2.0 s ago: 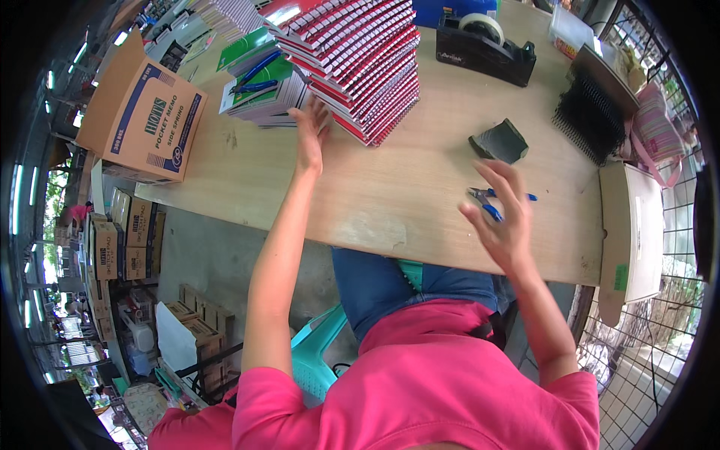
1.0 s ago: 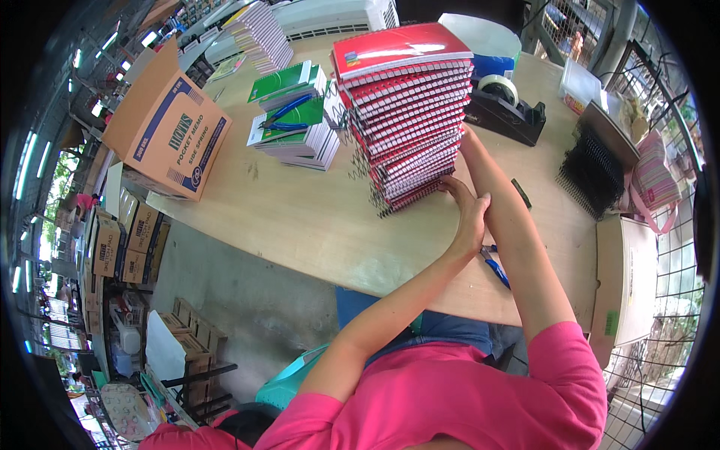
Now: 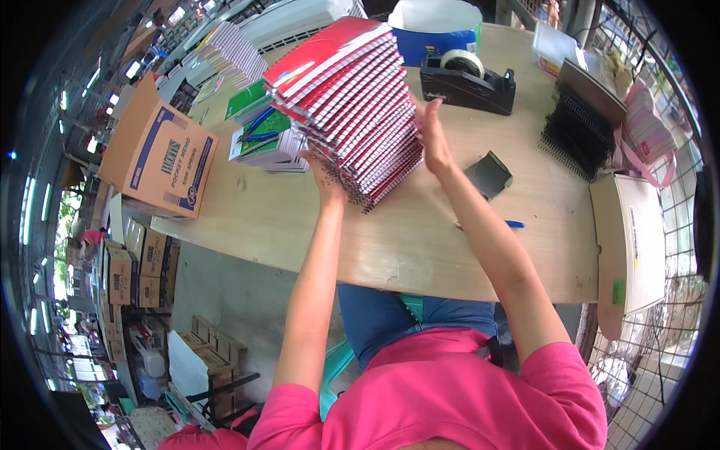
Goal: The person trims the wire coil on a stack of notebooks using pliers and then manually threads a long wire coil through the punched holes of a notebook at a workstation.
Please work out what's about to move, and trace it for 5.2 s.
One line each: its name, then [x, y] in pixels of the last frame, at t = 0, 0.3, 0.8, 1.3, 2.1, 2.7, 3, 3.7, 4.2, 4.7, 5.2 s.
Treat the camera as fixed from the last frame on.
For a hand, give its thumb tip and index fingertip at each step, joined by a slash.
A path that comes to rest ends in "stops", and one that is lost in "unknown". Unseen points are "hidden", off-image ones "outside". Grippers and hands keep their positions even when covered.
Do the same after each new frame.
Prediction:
stack of red spiral notebooks: [354, 112] [341, 111] [321, 119] [354, 161] stops
blue-handled cutting pliers: [506, 225] [506, 225] [506, 225] [449, 222] [376, 209] [378, 210] [377, 210] [379, 204] [377, 201] [372, 200] [371, 200]
left hand: [303, 145]/[316, 118] [342, 154]/[319, 133] [294, 165]/[290, 149] [358, 212]/[335, 199] [353, 202]/[343, 200] [353, 203]/[344, 199] [354, 204]/[344, 200] [352, 201]/[342, 194] [348, 198]/[342, 190] [343, 197]/[337, 189] [340, 196]/[335, 187]
right hand: [439, 96]/[406, 96] [415, 106]/[390, 132] [383, 115]/[379, 127] [454, 246]/[460, 214] [373, 214]/[391, 191] [375, 217]/[394, 188] [373, 217]/[394, 189] [372, 218]/[392, 193] [369, 212]/[393, 190] [368, 207]/[387, 187] [367, 206]/[386, 182]

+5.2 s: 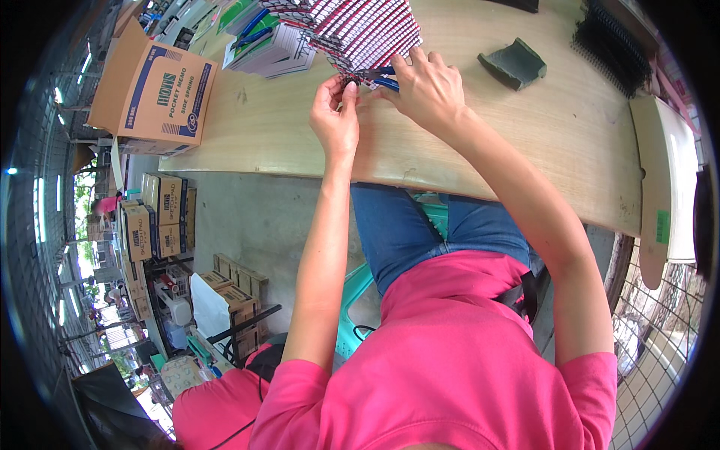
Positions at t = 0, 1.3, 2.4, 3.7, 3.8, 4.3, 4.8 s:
blue-handled cutting pliers: [384, 77] [382, 74] [382, 66] [381, 48] [382, 47] [375, 53] [375, 48]
left hand: [351, 83]/[345, 75] [346, 79]/[339, 67] [346, 66]/[344, 66] [339, 58]/[331, 53] [340, 54]/[332, 50] stops
right hand: [382, 92]/[403, 66] [386, 91]/[400, 70] [393, 79]/[403, 58] [386, 58]/[407, 38] [386, 60]/[404, 36] [382, 68]/[399, 47] [387, 66]/[402, 42]

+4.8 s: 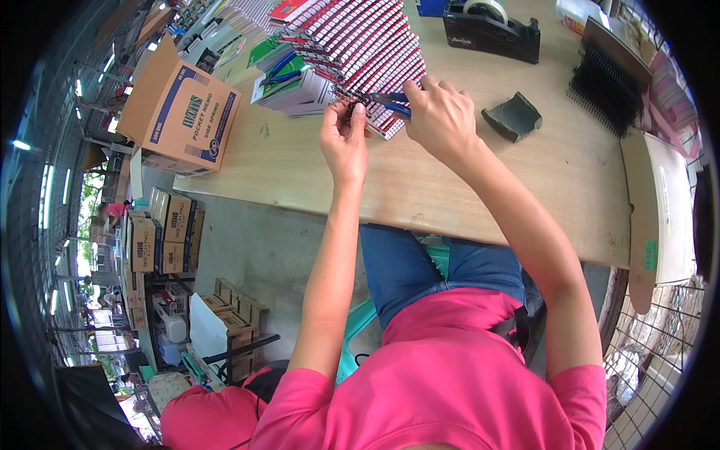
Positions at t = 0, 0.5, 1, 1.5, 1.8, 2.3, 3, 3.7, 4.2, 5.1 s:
blue-handled cutting pliers: [391, 102] [394, 94] [396, 95] [385, 98] [378, 96] [381, 98] [582, 110] [422, 108] [382, 93] [374, 88]
left hand: [359, 104]/[356, 101] [357, 100]/[353, 97] [353, 103]/[350, 100] [347, 101]/[344, 98] [343, 103]/[339, 99] [343, 107]/[340, 104] [497, 47]/[472, 15] [345, 77]/[333, 89] [333, 88]/[328, 85] [337, 90]/[332, 84]
right hand: [400, 119]/[415, 98] [401, 113]/[415, 81] [402, 107]/[416, 90] [402, 107]/[406, 91] [385, 112]/[400, 82] [393, 106]/[407, 92] [596, 101]/[557, 86] [404, 123]/[422, 104] [383, 114]/[400, 77] [378, 103]/[396, 78]

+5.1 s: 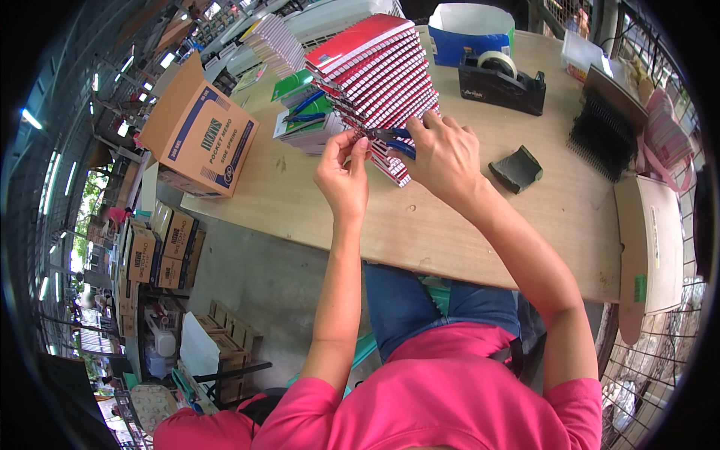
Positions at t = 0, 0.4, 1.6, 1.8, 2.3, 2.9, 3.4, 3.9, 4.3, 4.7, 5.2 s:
blue-handled cutting pliers: [395, 139] [397, 135] [395, 122] [389, 123] [391, 113] [384, 112] [385, 106] [382, 97] [371, 89] [362, 91] [576, 141]
left hand: [362, 139]/[356, 132] [360, 136]/[355, 129] [351, 126]/[347, 120] [350, 121]/[346, 114] [348, 113]/[345, 108] [344, 112]/[338, 105] [340, 105]/[332, 98] [335, 102]/[332, 95] [320, 99]/[316, 87] [315, 101]/[313, 90] outside
right hand: [398, 155]/[416, 132] [399, 145]/[419, 128] [395, 133]/[418, 114] [392, 134]/[412, 120] [394, 127]/[416, 110] [388, 127]/[411, 113] [389, 123]/[411, 106] [388, 115]/[410, 99] [370, 107]/[397, 80] [371, 106]/[392, 88] [590, 134]/[566, 110]

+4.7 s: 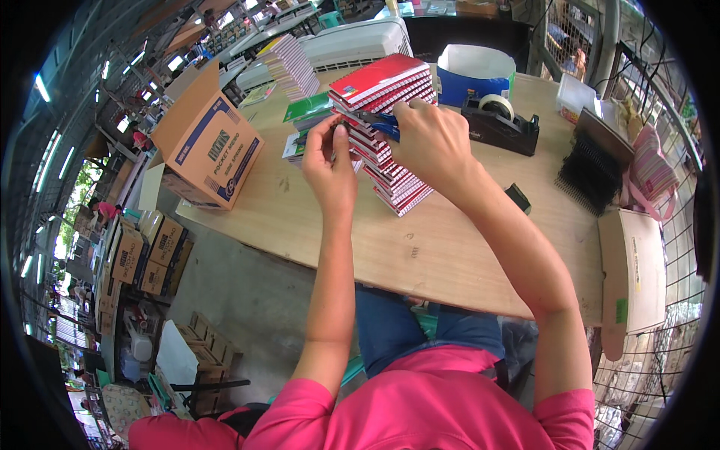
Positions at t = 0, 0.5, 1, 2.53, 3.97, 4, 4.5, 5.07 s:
blue-handled cutting pliers: [382, 124] [565, 180] [416, 147] [402, 162] [398, 165] [398, 165] [405, 167] [404, 171]
left hand: [339, 127]/[337, 117] [483, 42]/[450, 27] [355, 82]/[358, 68] [357, 91]/[362, 78] stops
right hand: [388, 138]/[409, 125] [578, 174]/[558, 152] [414, 171]/[430, 131] [399, 180]/[416, 147] [397, 183]/[412, 155] [397, 182]/[412, 154] [400, 188]/[418, 157] [399, 189]/[414, 166]

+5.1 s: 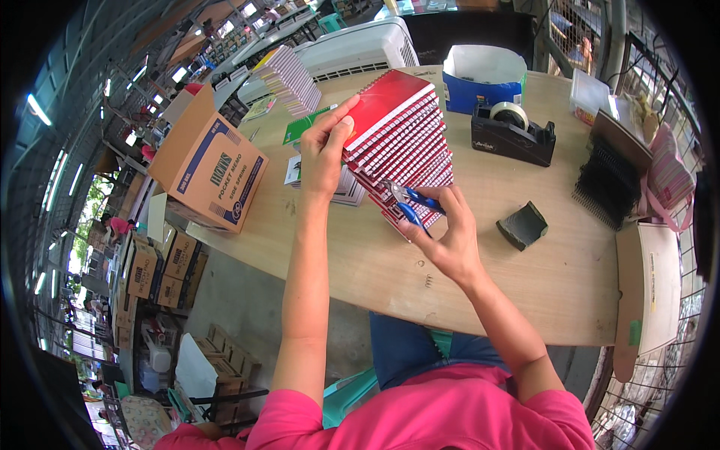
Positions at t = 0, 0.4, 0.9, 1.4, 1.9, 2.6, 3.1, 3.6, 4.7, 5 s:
blue-handled cutting pliers: [411, 204] [407, 213] [413, 215] [415, 216] [411, 215] [414, 216] [418, 222] [420, 224] [415, 236] [418, 226]
right hand: [406, 224]/[421, 197] [408, 221]/[410, 213] [413, 219]/[417, 214] [415, 232]/[426, 205] [411, 232]/[424, 203] [413, 235]/[425, 203] [414, 239]/[428, 209] [415, 237]/[422, 221] [412, 239]/[415, 230] [419, 243]/[433, 214]

